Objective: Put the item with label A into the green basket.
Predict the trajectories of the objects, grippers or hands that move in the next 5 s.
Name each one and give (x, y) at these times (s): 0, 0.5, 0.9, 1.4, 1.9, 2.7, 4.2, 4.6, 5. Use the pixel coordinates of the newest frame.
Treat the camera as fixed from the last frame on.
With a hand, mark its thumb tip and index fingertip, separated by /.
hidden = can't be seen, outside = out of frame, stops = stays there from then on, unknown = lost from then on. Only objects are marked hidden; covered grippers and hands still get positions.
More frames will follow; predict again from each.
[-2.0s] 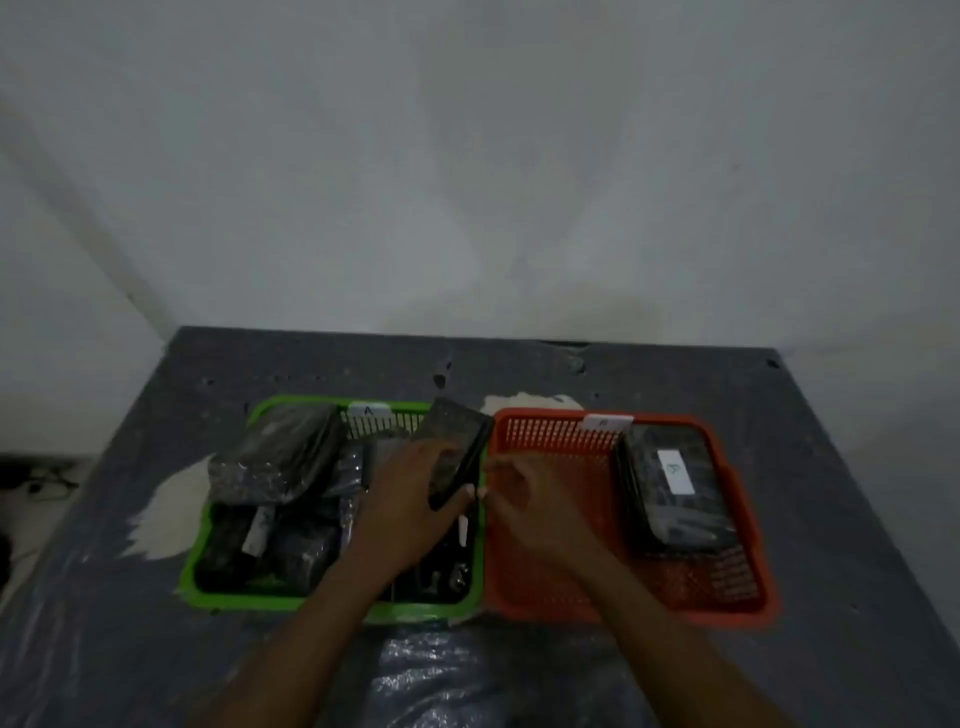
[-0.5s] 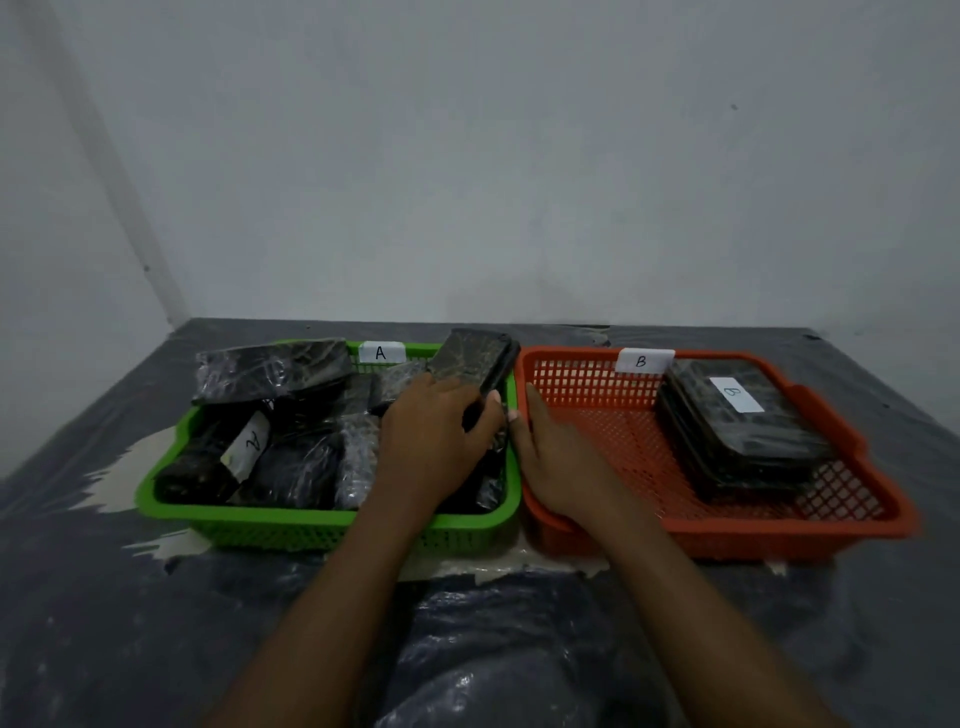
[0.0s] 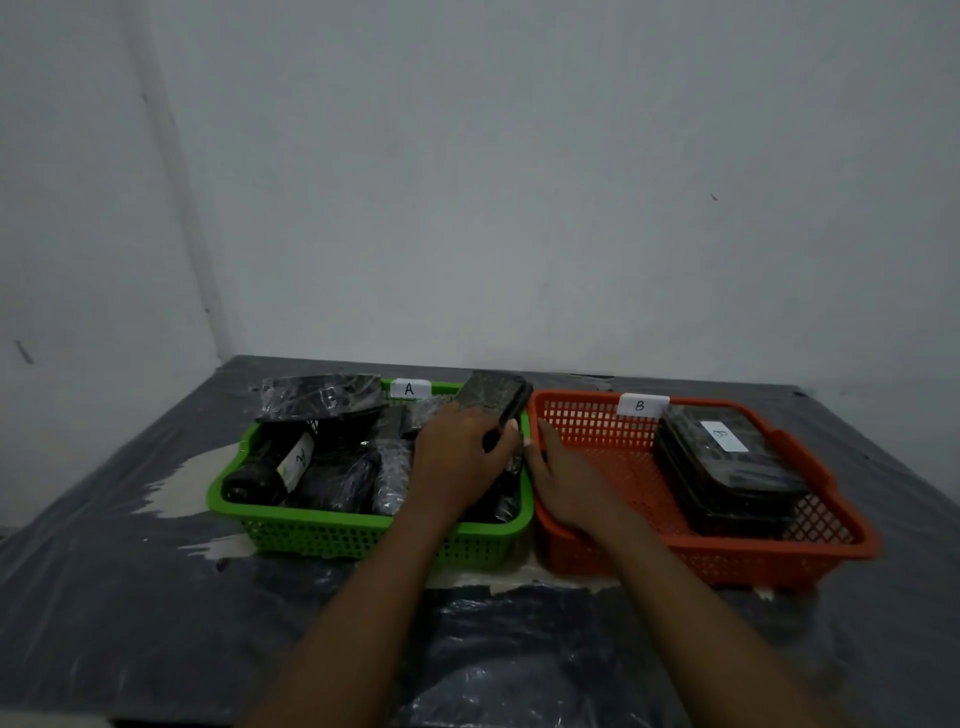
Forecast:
large flat black wrapped package labeled A: (319, 396) (319, 396) (319, 396) (319, 396) (332, 392) (445, 353) (353, 381) (359, 381) (325, 380)
left hand: (509, 419)/(489, 451) (509, 419)/(486, 435) (486, 415)/(467, 442) (450, 396)/(451, 385) (326, 420)/(329, 368) (389, 326)/(399, 338) (267, 414)/(279, 432) (270, 419)/(276, 436) (274, 419)/(271, 445)
right hand: (525, 436)/(532, 411) (520, 434)/(521, 414) (523, 438)/(513, 418) (482, 430)/(500, 416) (475, 444)/(500, 415) (498, 331)/(486, 329) (369, 374)/(393, 351) (370, 376)/(394, 353) (364, 498)/(321, 468)

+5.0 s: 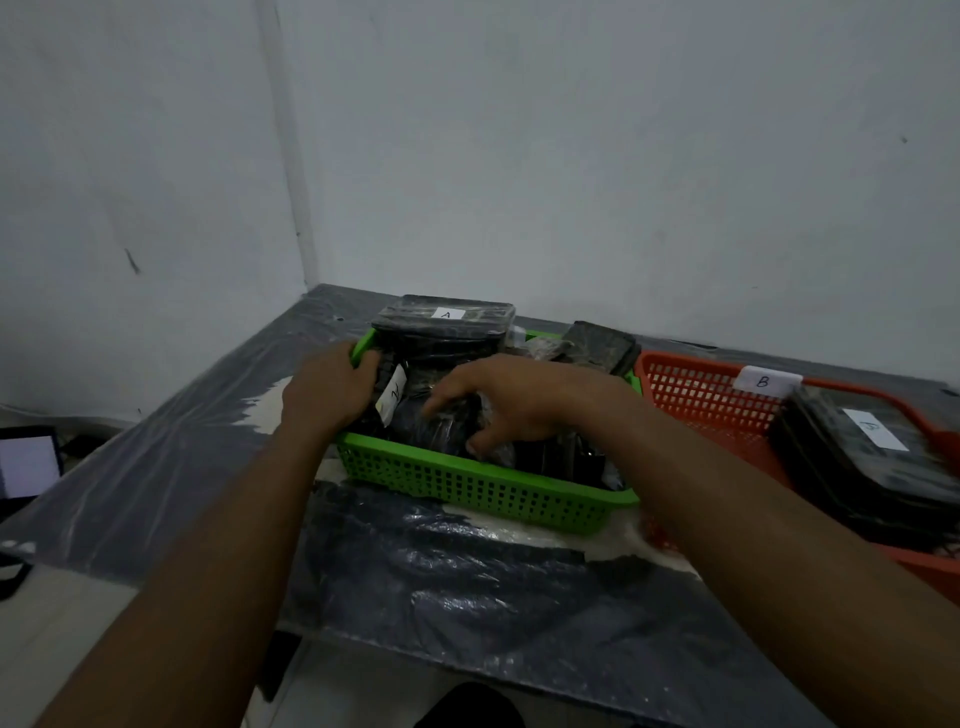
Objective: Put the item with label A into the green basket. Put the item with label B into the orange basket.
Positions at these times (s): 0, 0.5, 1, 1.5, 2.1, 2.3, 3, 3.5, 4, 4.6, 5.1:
long black wrapped package labeled B: (432, 420) (434, 418) (450, 367) (473, 325) (535, 316) (625, 346) (922, 480) (840, 427) (736, 419) (740, 425) (746, 434)
left hand: (370, 350)/(365, 376) (364, 339)/(358, 338) (448, 390)/(423, 375) (433, 304)/(442, 298) (490, 304)/(479, 271) (571, 379)/(558, 300) (833, 513)/(847, 432) (748, 456)/(775, 391) (669, 432)/(672, 393) (688, 417)/(682, 405) (642, 368)/(632, 357)
right hand: (465, 444)/(421, 406) (452, 421)/(424, 410) (478, 303)/(461, 310) (519, 284)/(510, 293) (596, 299)/(584, 273) (676, 329)/(663, 303) outside/(947, 438) (850, 482)/(853, 394) (746, 451)/(745, 399) (749, 441)/(746, 407) (677, 365)/(678, 362)

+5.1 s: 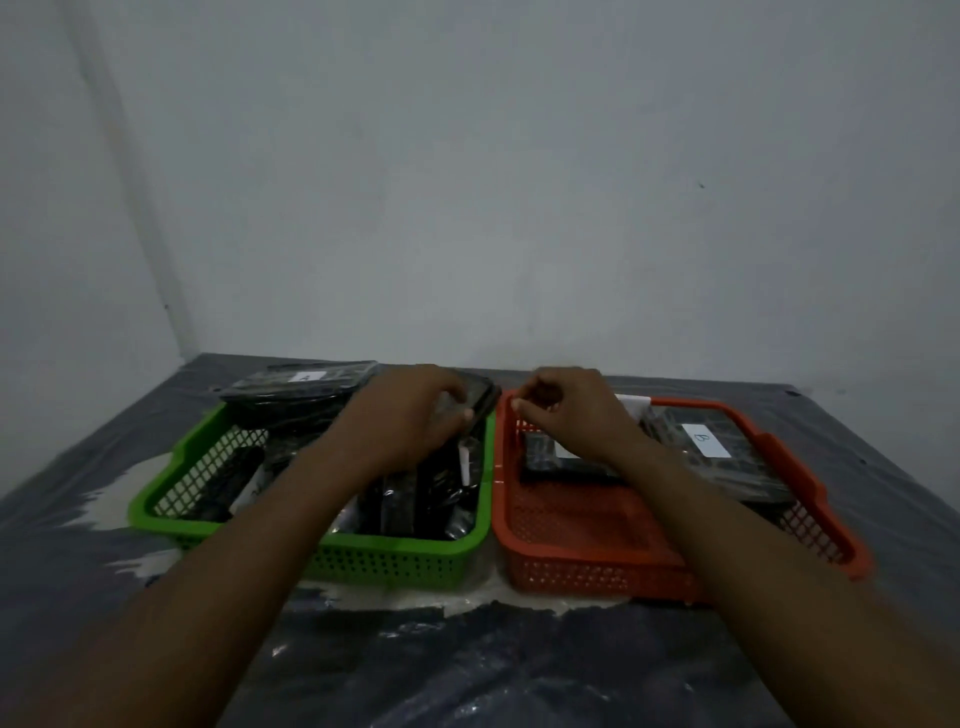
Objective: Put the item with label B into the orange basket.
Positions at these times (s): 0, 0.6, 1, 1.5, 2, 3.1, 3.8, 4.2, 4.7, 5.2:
square black wrapped package labeled B: (399, 503) (399, 503) (392, 484) (428, 435) (401, 393) (483, 427) (575, 436) (566, 494) (565, 497) (523, 514)
left hand: (470, 413)/(465, 403) (314, 504)/(297, 534) (299, 502)/(297, 529) (376, 510)/(358, 438) (384, 395)/(390, 370) (448, 389)/(446, 377) (569, 465)/(543, 370) (548, 536)/(548, 463) (542, 532)/(552, 449) (511, 458)/(506, 437)
right hand: (516, 404)/(519, 401) (370, 445)/(396, 417) (381, 443)/(402, 437) (465, 384)/(453, 399) (450, 368)/(445, 388) (529, 402)/(530, 397) (611, 489)/(596, 389) (585, 527)/(576, 462) (580, 532)/(568, 469) (516, 438)/(512, 419)

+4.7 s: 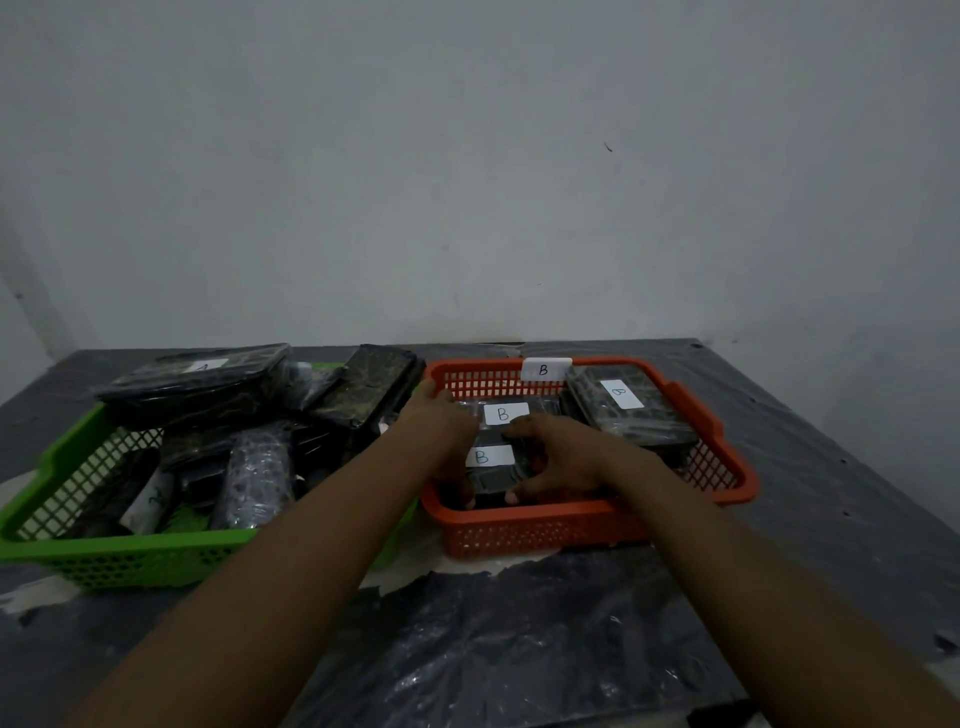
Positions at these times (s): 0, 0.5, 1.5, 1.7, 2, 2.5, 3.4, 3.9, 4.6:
square black wrapped package labeled B: (494, 461) (459, 476) stops
medium dark wrapped package labeled A: (362, 386) (362, 386) (362, 386) (362, 386) (351, 381) (360, 390) (287, 361) (204, 384) (110, 477)
left hand: (475, 498)/(480, 417) (433, 428)/(428, 407) (274, 491)/(239, 513) (260, 487)/(242, 514) (259, 485)/(245, 511) (277, 487)/(250, 493) (272, 374)/(277, 347) (34, 409)/(35, 381) (131, 472)/(119, 453)
right hand: (510, 494)/(496, 434) (439, 408)/(434, 389) (320, 480)/(328, 468) (322, 432)/(335, 421) (323, 428)/(374, 334) (346, 419)/(370, 374) (320, 386)/(316, 373) (230, 372)/(279, 336) (127, 468)/(136, 485)

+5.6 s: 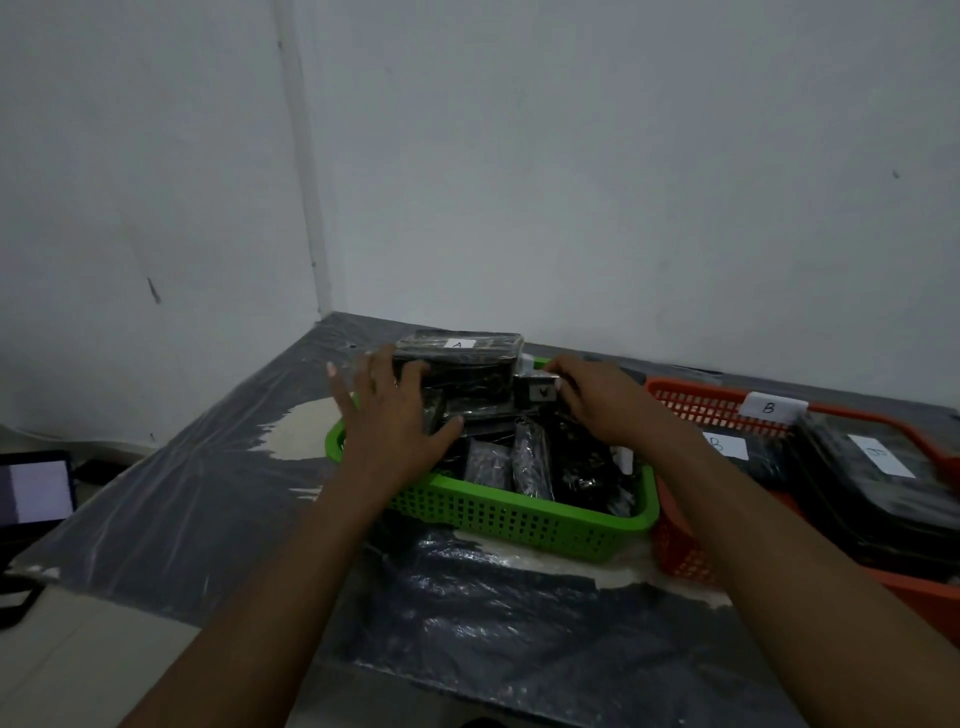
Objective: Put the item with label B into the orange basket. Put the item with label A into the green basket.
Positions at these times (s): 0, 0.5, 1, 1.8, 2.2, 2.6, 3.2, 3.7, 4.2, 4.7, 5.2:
small dark wrapped box labeled A: (537, 390) (532, 376) (402, 420) (393, 431) stops
small flat black item with white A label: (622, 459) (622, 459) (622, 459) (626, 452) (627, 449) (638, 435) (473, 396) (376, 418) (381, 402) (391, 384) (395, 385)
left hand: (461, 416)/(422, 365) (514, 358)/(519, 354) (395, 388)/(397, 373) (431, 404)/(430, 395) (585, 458)/(569, 442) (616, 456)/(613, 396) (467, 424)/(452, 389) (397, 431)/(375, 393) (394, 408)/(370, 384) (404, 387)/(385, 369) (404, 391)/(387, 371)
right hand: (557, 383)/(547, 373) (560, 367)/(541, 369) (425, 424)/(439, 379) (555, 405)/(564, 393) (617, 446)/(632, 436) (668, 432)/(666, 419) (495, 404)/(493, 379) (402, 398)/(393, 389) (511, 394)/(510, 394) (392, 428)/(408, 401) (378, 444)/(411, 411)

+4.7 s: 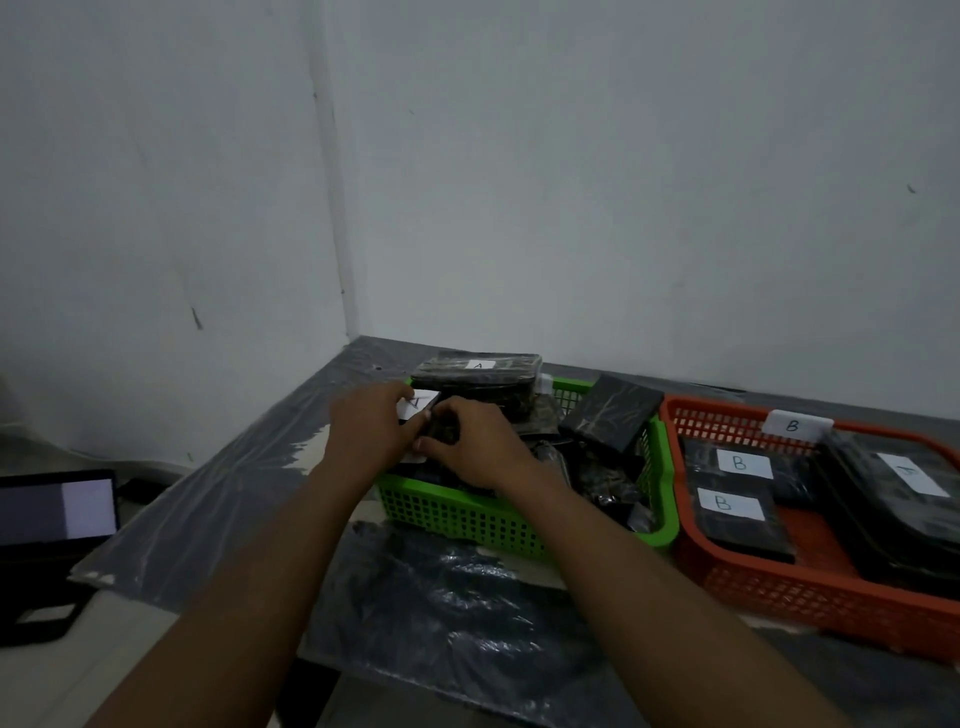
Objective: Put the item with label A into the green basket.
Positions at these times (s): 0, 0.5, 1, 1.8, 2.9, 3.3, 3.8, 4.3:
small narrow item with white A label: hidden hidden hidden (612, 504) (646, 476) (633, 447) (482, 437) (451, 408)
left hand: (428, 406)/(410, 389) (428, 410)/(411, 391) (429, 408)/(413, 395) (606, 507)/(584, 523) (619, 432)/(641, 473) (614, 429)/(624, 436) (478, 407)/(470, 406) (437, 405)/(434, 389)
right hand: (416, 445)/(432, 419) (404, 460)/(434, 429) (419, 462)/(438, 432) (624, 522)/(635, 496) (680, 439)/(672, 493) (670, 433)/(638, 472) (494, 477)/(487, 393) (449, 435)/(461, 381)

